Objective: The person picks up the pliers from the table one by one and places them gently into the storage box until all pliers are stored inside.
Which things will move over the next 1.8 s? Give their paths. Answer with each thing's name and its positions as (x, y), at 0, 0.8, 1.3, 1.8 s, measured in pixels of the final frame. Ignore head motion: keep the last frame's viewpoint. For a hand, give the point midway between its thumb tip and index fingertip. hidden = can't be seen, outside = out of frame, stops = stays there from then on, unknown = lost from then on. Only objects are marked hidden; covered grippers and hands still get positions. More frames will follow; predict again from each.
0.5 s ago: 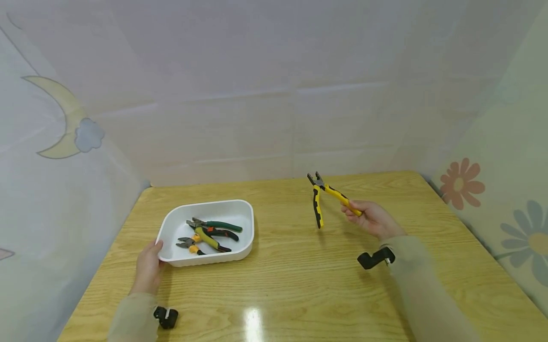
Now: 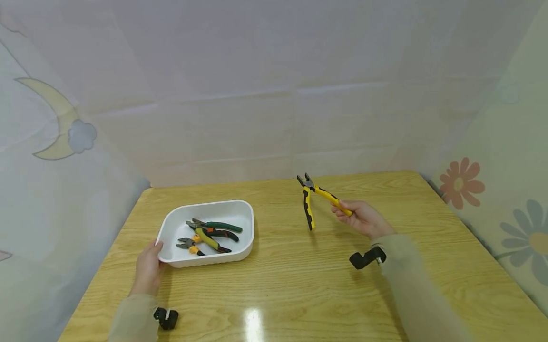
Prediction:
yellow and black pliers: (315, 194) (296, 195) (283, 197) hidden
right hand: (342, 202) (322, 202) (312, 202) unknown

